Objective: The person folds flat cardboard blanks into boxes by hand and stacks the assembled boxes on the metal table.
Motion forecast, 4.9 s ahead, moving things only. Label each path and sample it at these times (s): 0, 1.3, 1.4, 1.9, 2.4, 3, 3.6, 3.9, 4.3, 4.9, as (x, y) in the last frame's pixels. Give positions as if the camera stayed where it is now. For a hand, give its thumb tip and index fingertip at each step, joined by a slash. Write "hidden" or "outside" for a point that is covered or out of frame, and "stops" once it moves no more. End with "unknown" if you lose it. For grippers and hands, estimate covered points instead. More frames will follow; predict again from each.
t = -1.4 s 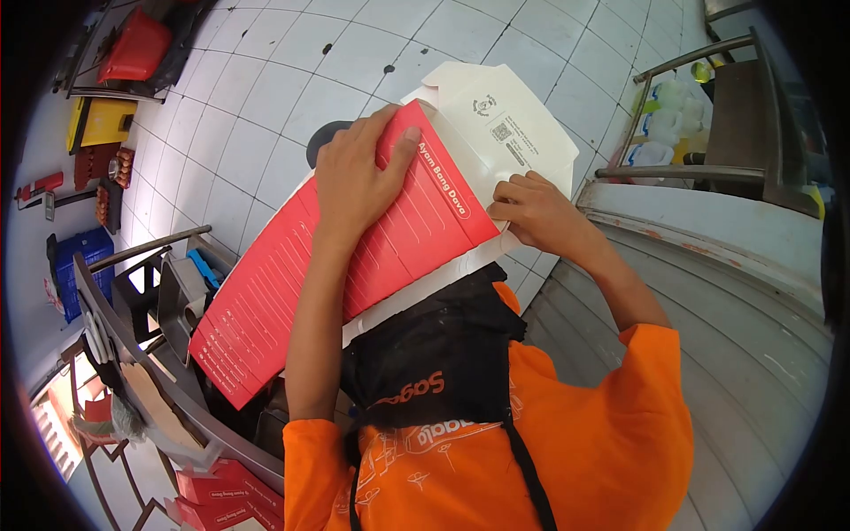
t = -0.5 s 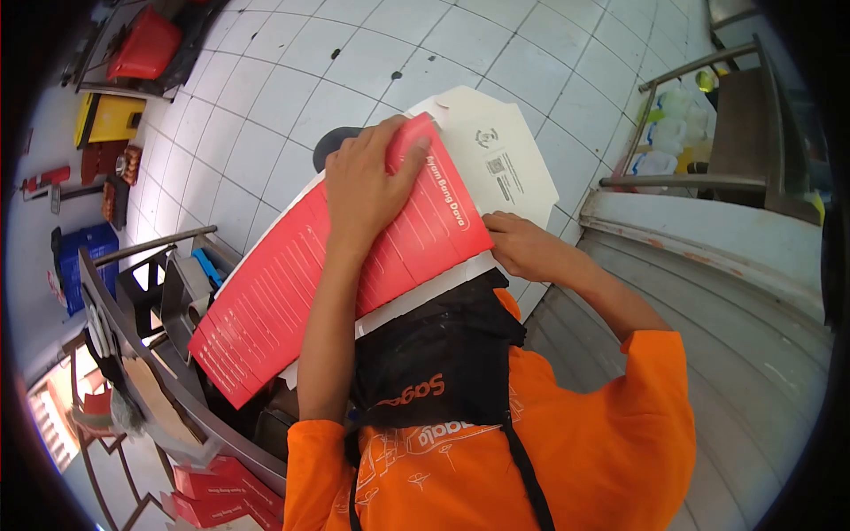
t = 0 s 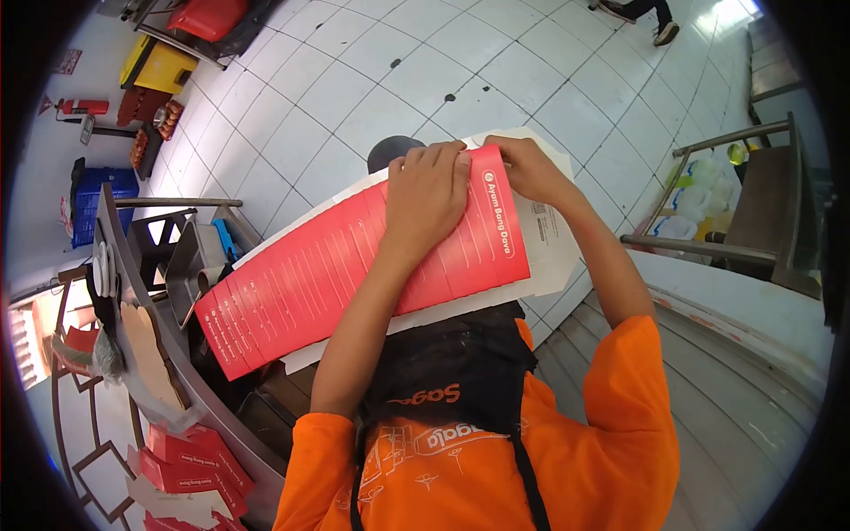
long stack of nested red boxes: (352, 262) (349, 268) (346, 270) (346, 270) (333, 271) (304, 298) (319, 285) (350, 264) (363, 275) (377, 263)
red and white cardboard box: hidden hidden hidden hidden (164, 499) (102, 375) (576, 180) (541, 194) (527, 205) (523, 208)
left hand: (464, 158)/(461, 148) (484, 198)/(464, 151) (503, 262)/(474, 193) (510, 288)/(482, 216) (174, 461)/(159, 482) (169, 411)/(149, 387) (485, 167)/(496, 125) (464, 152)/(462, 136) (474, 152)/(466, 140) (487, 162)/(468, 138)
right hand: (490, 163)/(484, 153) (487, 178)/(483, 147) (524, 203)/(504, 189) (514, 268)/(500, 266) (523, 142)/(507, 133) (424, 208)/(420, 161) (541, 199)/(541, 195) (499, 200)/(496, 201) (507, 212)/(488, 214) (530, 264)/(534, 260)

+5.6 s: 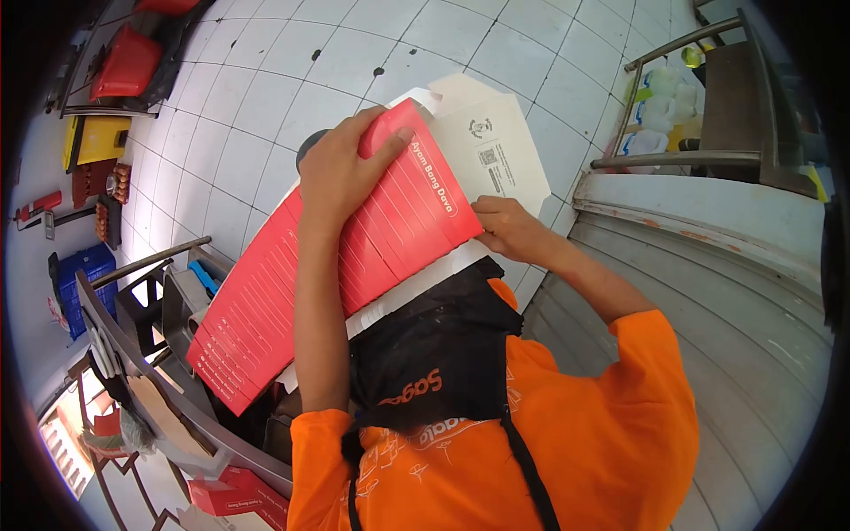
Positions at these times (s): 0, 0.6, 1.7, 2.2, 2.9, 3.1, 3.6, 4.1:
long stack of nested red boxes: (323, 265) (304, 275) (288, 282) (291, 282) (265, 321) (270, 319) (221, 401) (293, 284)
red and white cardboard box: (458, 170) (456, 166) (440, 164) (452, 154) hidden hidden hidden hidden
red and white cardboard box: hidden hidden hidden hidden (245, 512) outside (93, 419) (473, 149)
left hand: (410, 134)/(378, 115) (369, 120)/(372, 120) (389, 154)/(362, 115) (466, 259)/(405, 185) (279, 509)/(257, 506) outside (192, 372)/(177, 351) (330, 155)/(322, 128)
right hand: (473, 235)/(466, 226) (408, 124)/(394, 116) (424, 130)/(408, 117) (493, 230)/(482, 221) (412, 103)/(403, 106) (412, 121)/(406, 127) (298, 270)/(206, 244) (462, 164)/(458, 146)

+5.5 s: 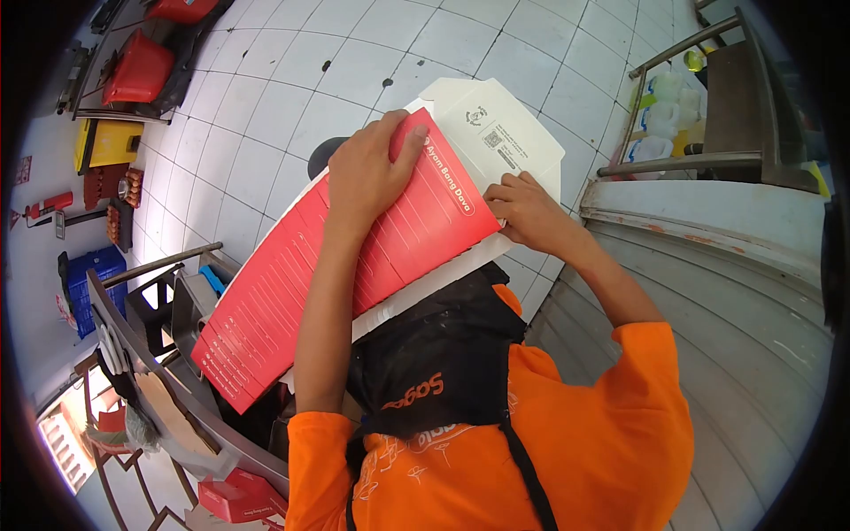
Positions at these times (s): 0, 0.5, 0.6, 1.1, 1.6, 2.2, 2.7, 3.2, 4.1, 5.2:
long stack of nested red boxes: (332, 268) (329, 268) (328, 270) (316, 275) (314, 268) (312, 280) (304, 276) (275, 317) (289, 291) (291, 290)
red and white cardboard box: (471, 166) (468, 167) (468, 168) (462, 171) (462, 168) (457, 176) hidden hidden hidden hidden
red and white cardboard box: (236, 495) (236, 495) (236, 495) (236, 495) (236, 495) (236, 495) (236, 495) (183, 520) (492, 116) (479, 174)
left hand: (420, 131)/(401, 118) (421, 133)/(397, 120) (421, 133)/(398, 119) (401, 125)/(393, 123) (385, 125)/(386, 132) (401, 135)/(394, 144) (211, 449)/(192, 461) (211, 521)/(198, 515) (405, 141)/(411, 133) (409, 153)/(406, 140)
right hand: (498, 224)/(489, 220) (493, 227)/(479, 223) (496, 228)/(482, 223) (497, 212)/(473, 199) (385, 102)/(365, 132) (465, 250)/(466, 225) (481, 110)/(465, 102) (331, 164)/(313, 141) (443, 158)/(450, 137) (486, 260)/(471, 238)

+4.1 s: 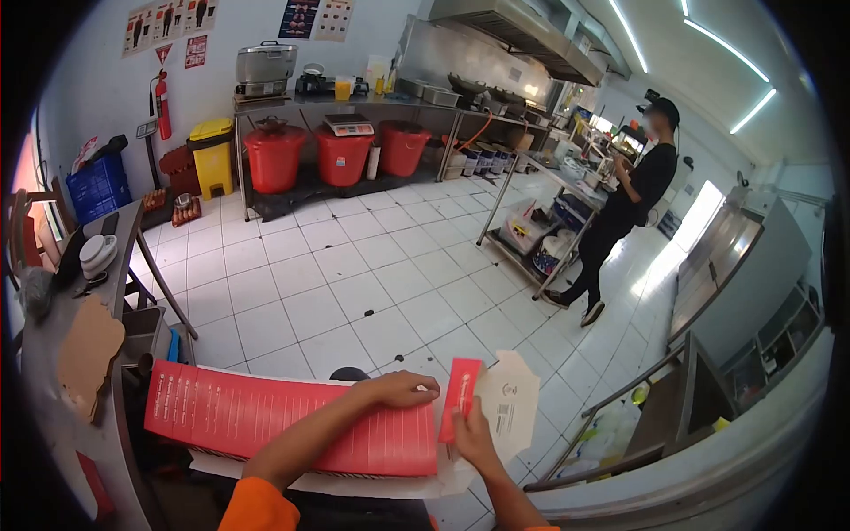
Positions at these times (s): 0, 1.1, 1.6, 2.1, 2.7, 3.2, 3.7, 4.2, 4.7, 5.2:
long stack of nested red boxes: (295, 422) (298, 423) (298, 424) (303, 427) (322, 429) (325, 431) (318, 430) (292, 423) (287, 425) (279, 411)
red and white cardboard box: (485, 402) (461, 429) (458, 437) (453, 440) (446, 435) (446, 439) (446, 438) hidden hidden hidden
left hand: (434, 395)/(434, 394) (437, 401)/(431, 396) (439, 403)/(431, 398) (430, 393)/(423, 393) (429, 390)/(414, 399) (434, 390)/(422, 402) (435, 397)/(434, 400) (353, 352)/(351, 340) unknown
right hand: (453, 411)/(459, 404) (443, 477)/(438, 463) (433, 483)/(424, 471) (461, 433)/(456, 425) (435, 383)/(413, 381) (446, 389)/(426, 386) (452, 463)/(428, 456) (492, 418)/(471, 416) (446, 371)/(441, 367) (417, 389)/(424, 374)

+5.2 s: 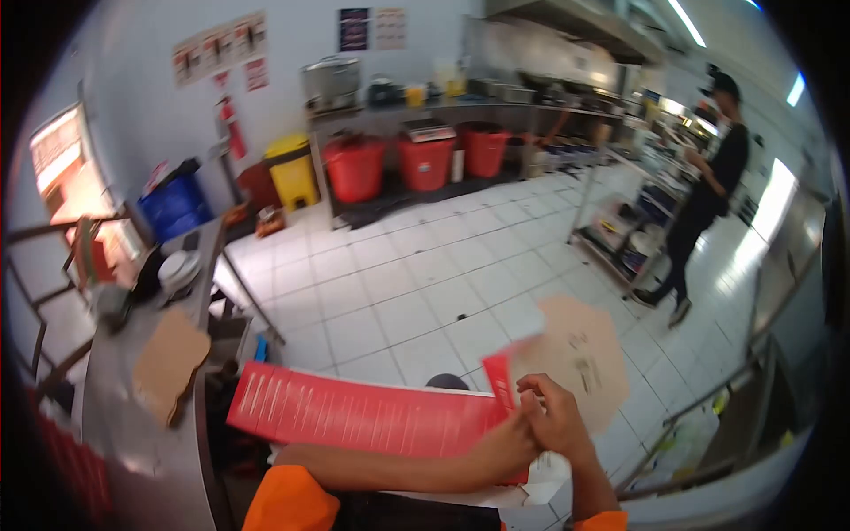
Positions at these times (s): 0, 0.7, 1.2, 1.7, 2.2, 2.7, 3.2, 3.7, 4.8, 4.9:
long stack of nested red boxes: (372, 422) (391, 423) (389, 422) (400, 425) (401, 429) (448, 445) stops
red and white cardboard box: (547, 378) (572, 419) (560, 438) (557, 438) (557, 441) (547, 445) (548, 446) stops
left hand: (516, 451)/(527, 438) (529, 406)/(531, 402) (530, 404)/(528, 400) (536, 415)/(529, 403) (541, 414)/(532, 401) (537, 414)/(527, 402) (541, 416)/(527, 403) stops
right hand: (512, 402)/(519, 386) (545, 419)/(547, 414) (533, 432)/(524, 424) (537, 437)/(529, 431) (539, 489)/(536, 479) (529, 491)/(530, 487) (528, 490)/(532, 487) stops

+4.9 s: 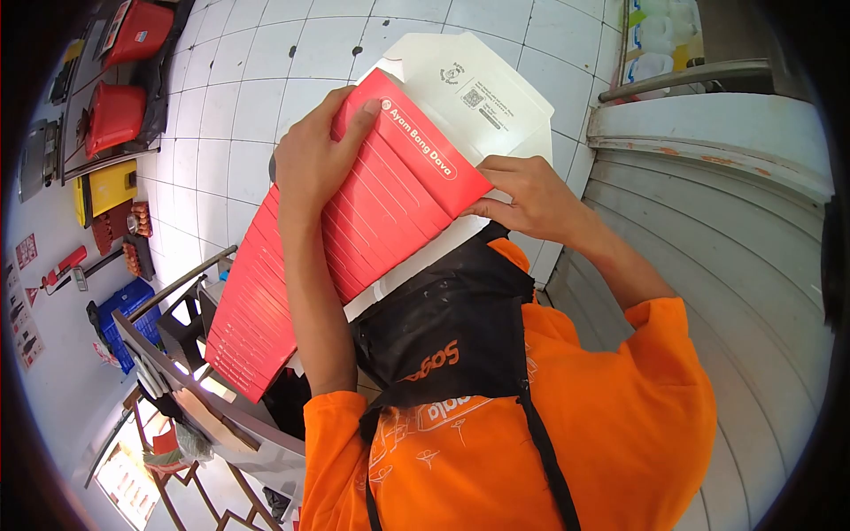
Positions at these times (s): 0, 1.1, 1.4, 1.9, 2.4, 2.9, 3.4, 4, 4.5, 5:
long stack of nested red boxes: (321, 246) (324, 241) (314, 252) (293, 257) (291, 267) (288, 266) (287, 266) (295, 266) (298, 268) (287, 276)
red and white cardboard box: (438, 126) (440, 132) (441, 139) (440, 140) (432, 144) (422, 144) (414, 141) (418, 146) (414, 133) hidden
left hand: (378, 104)/(351, 97) (376, 100)/(352, 94) (377, 105)/(357, 99) (337, 97)/(335, 108) (334, 102)/(336, 117) (333, 103)/(343, 128) (336, 105)/(343, 129) (441, 246)/(371, 176) (413, 259)/(335, 200) outside
right hand: (466, 217)/(466, 191) (474, 199)/(468, 195) (486, 210)/(463, 207) (388, 95)/(384, 94) (370, 122)/(353, 91) (354, 128)/(332, 96) (334, 138)/(311, 111) (472, 202)/(443, 203) (482, 153)/(470, 137) (233, 92)/(241, 70)

